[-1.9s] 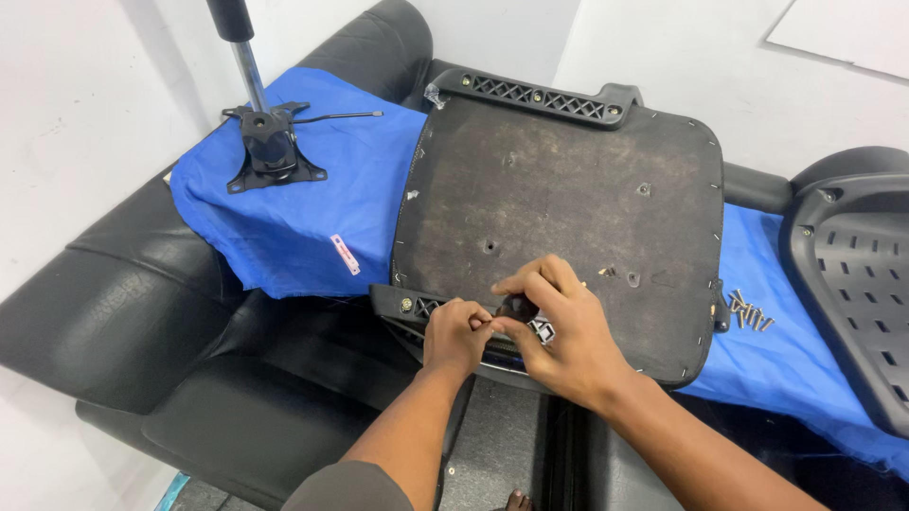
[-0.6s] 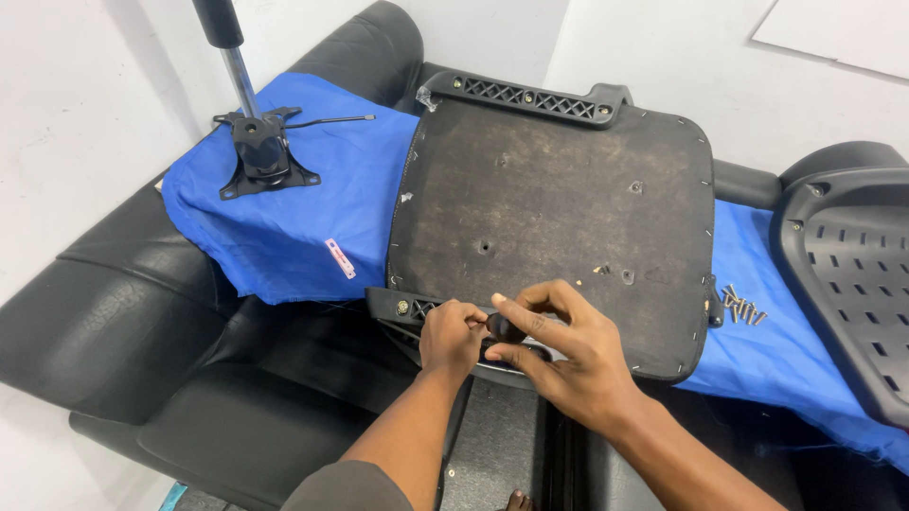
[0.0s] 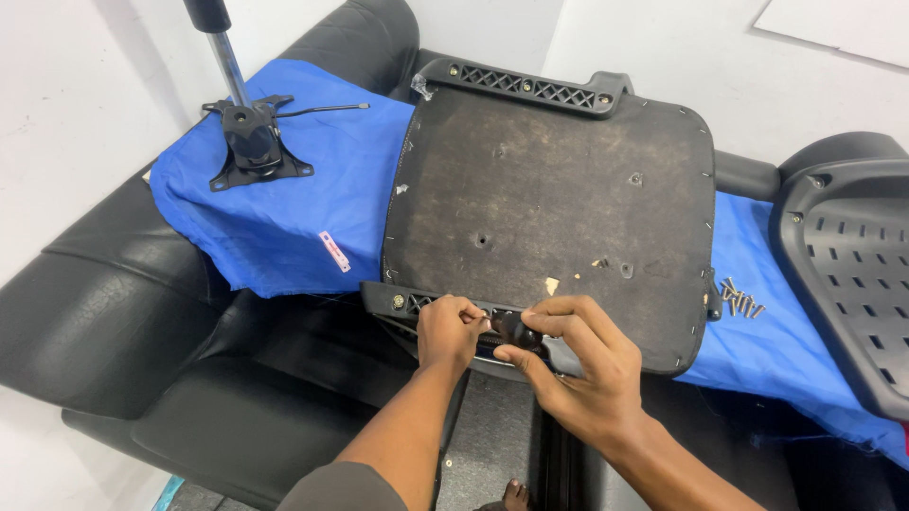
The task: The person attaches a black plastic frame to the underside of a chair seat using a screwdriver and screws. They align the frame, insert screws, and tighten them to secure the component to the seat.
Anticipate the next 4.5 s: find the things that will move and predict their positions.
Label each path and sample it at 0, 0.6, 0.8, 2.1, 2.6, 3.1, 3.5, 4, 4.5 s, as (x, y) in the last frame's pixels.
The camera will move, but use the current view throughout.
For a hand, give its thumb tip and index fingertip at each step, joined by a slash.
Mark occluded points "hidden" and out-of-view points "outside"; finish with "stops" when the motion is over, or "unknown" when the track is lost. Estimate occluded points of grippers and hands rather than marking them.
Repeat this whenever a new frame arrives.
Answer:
large black-handled screwdriver: (511, 328) (500, 317) (502, 316) (500, 319) (498, 320) (503, 312) (495, 319) (499, 317) (490, 328)
right hand: (503, 352)/(530, 321) (493, 342)/(500, 303) (503, 335)/(506, 301) (501, 346)/(490, 295) (515, 349)/(498, 311) (523, 328)/(500, 284) (514, 340)/(496, 304) (520, 333)/(492, 292) (491, 351)/(473, 309)

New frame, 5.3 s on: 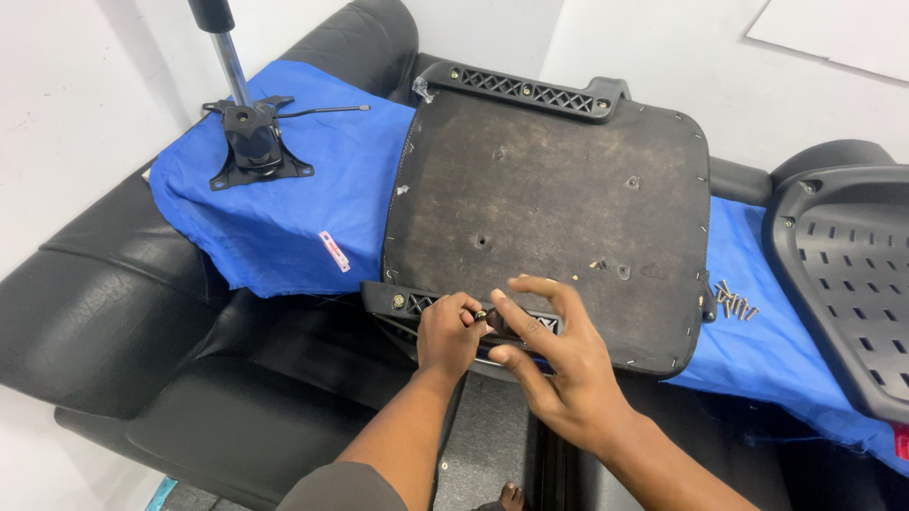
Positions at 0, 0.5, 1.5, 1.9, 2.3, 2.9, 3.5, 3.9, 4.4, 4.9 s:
right hand: (500, 356)/(496, 303) (509, 346)/(480, 299) (517, 326)/(502, 280) (498, 327)/(488, 284) (519, 320)/(499, 273) (518, 325)/(495, 281) (514, 330)/(486, 283) (502, 330)/(495, 282) (523, 317)/(502, 274) (535, 325)/(502, 282)

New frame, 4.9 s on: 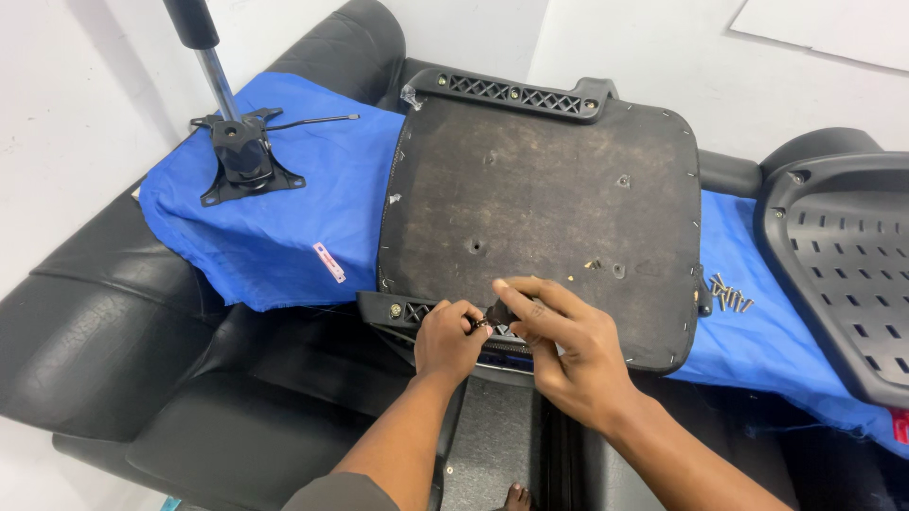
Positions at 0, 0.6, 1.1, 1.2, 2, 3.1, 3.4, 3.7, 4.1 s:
large black-handled screwdriver: (498, 312) (499, 314) (497, 320) (494, 320) (494, 322) (506, 311) (528, 296) (544, 296) (557, 279)
right hand: (531, 329)/(497, 287) (519, 328)/(494, 289) (496, 341)/(485, 291) (510, 335)/(484, 294) (496, 347)/(481, 302) (530, 323)/(500, 283) (553, 299)/(543, 257) (573, 300)/(571, 256) (607, 283)/(618, 258)

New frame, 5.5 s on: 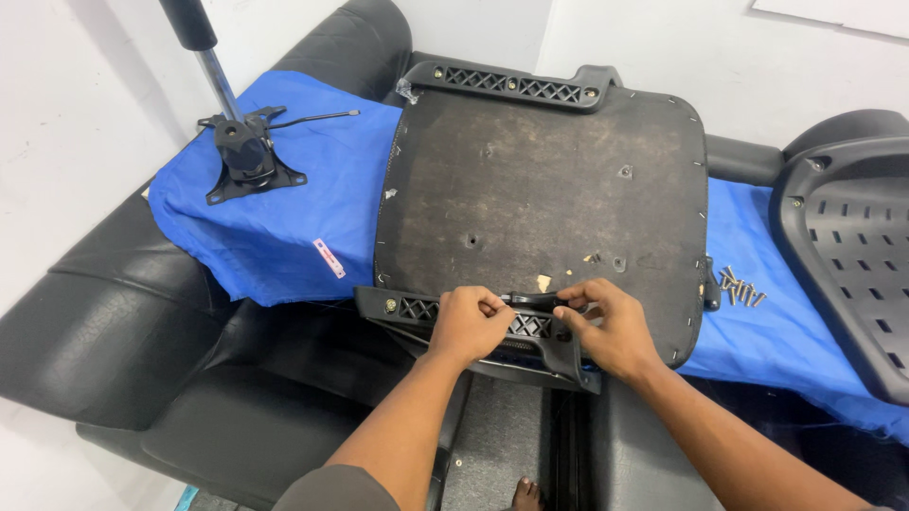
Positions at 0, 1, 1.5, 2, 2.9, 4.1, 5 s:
large black-handled screwdriver: (528, 301) (512, 318) (512, 318) (512, 318) (514, 314) (479, 274) (425, 291)
black plastic lattice armrest frame: (477, 322) (480, 336) (494, 337) (495, 335) (475, 333) (464, 338) (445, 336)
brass-coloured screw: (504, 307) (730, 328) (751, 317) (743, 301) hidden hidden hidden
left hand: (506, 314)/(502, 318) (558, 339)/(542, 349) (565, 344)/(553, 350) (562, 346)/(552, 347) (519, 362)/(540, 346) (439, 338)/(430, 342) (420, 326)/(416, 330)
right hand: (559, 315)/(563, 298) (730, 331)/(724, 329) (754, 320)/(753, 325) (742, 302)/(750, 308) (557, 345)/(562, 304) (473, 279)/(486, 256) (386, 314)/(405, 285)

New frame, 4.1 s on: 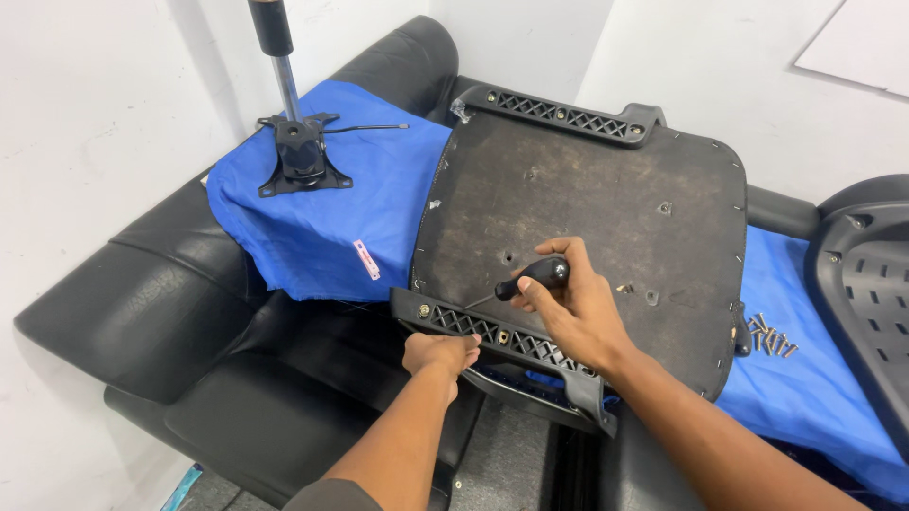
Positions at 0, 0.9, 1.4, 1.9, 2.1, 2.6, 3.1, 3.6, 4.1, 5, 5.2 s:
large black-handled screwdriver: (521, 282) (469, 292) (460, 293) (454, 290) (449, 282) (445, 293) stops
black plastic lattice armrest frame: (500, 342) (481, 339) (486, 335) (475, 335) (467, 334) (470, 343) (484, 367) (484, 365) (485, 367) (484, 357) (479, 351)
brass-coloured screw: (423, 309) (423, 309) (423, 309) (429, 308) (428, 310) (426, 313) (395, 304) stops
left hand: (476, 339)/(467, 343) (458, 326)/(453, 331) (455, 320)/(443, 324) (440, 309)/(424, 303) (437, 306)/(431, 311) (434, 311)/(427, 308) (438, 308)/(394, 297) (436, 311)/(391, 291) (450, 331)/(393, 284) (447, 319)/(388, 301) (446, 316)/(386, 304)
right hand: (526, 281)/(539, 261) (443, 302)/(462, 279) (432, 310)/(448, 278) (424, 301)/(438, 263) (411, 296)/(428, 251) (419, 307)/(402, 256) (413, 308)/(395, 256) (420, 309)/(414, 255) (419, 310)/(424, 258) (420, 309)/(427, 259) (418, 313)/(419, 261)

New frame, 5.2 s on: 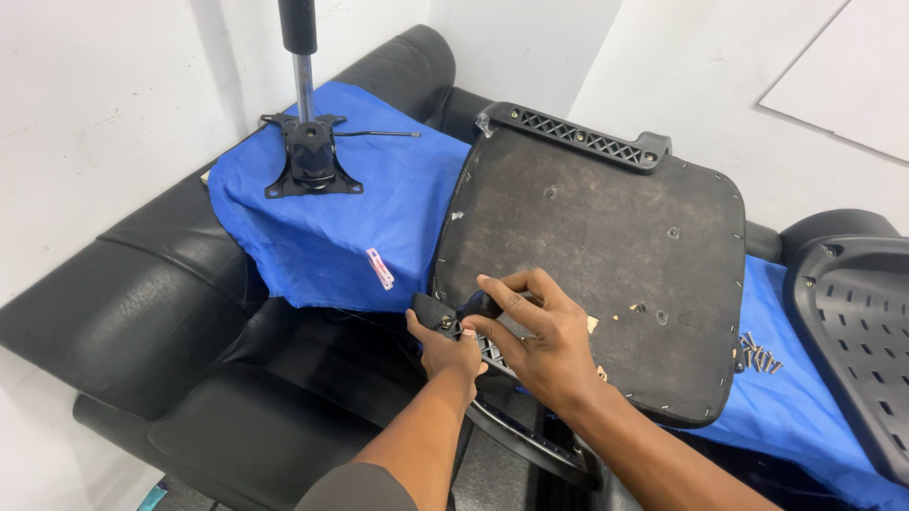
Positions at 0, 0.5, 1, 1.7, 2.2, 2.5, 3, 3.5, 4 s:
left hand: (470, 331)/(406, 316) (469, 330)/(402, 311) (466, 326)/(429, 312) (460, 319)/(448, 317) (455, 319)/(442, 320) (452, 319)/(439, 320) stops
right hand: (468, 329)/(473, 277) (472, 319)/(481, 267) (460, 323)/(466, 274) (445, 328)/(449, 276) (468, 305)/(469, 259) (484, 309)/(459, 271) (457, 328)/(458, 283) (485, 316)/(473, 271) (465, 307)/(468, 262)

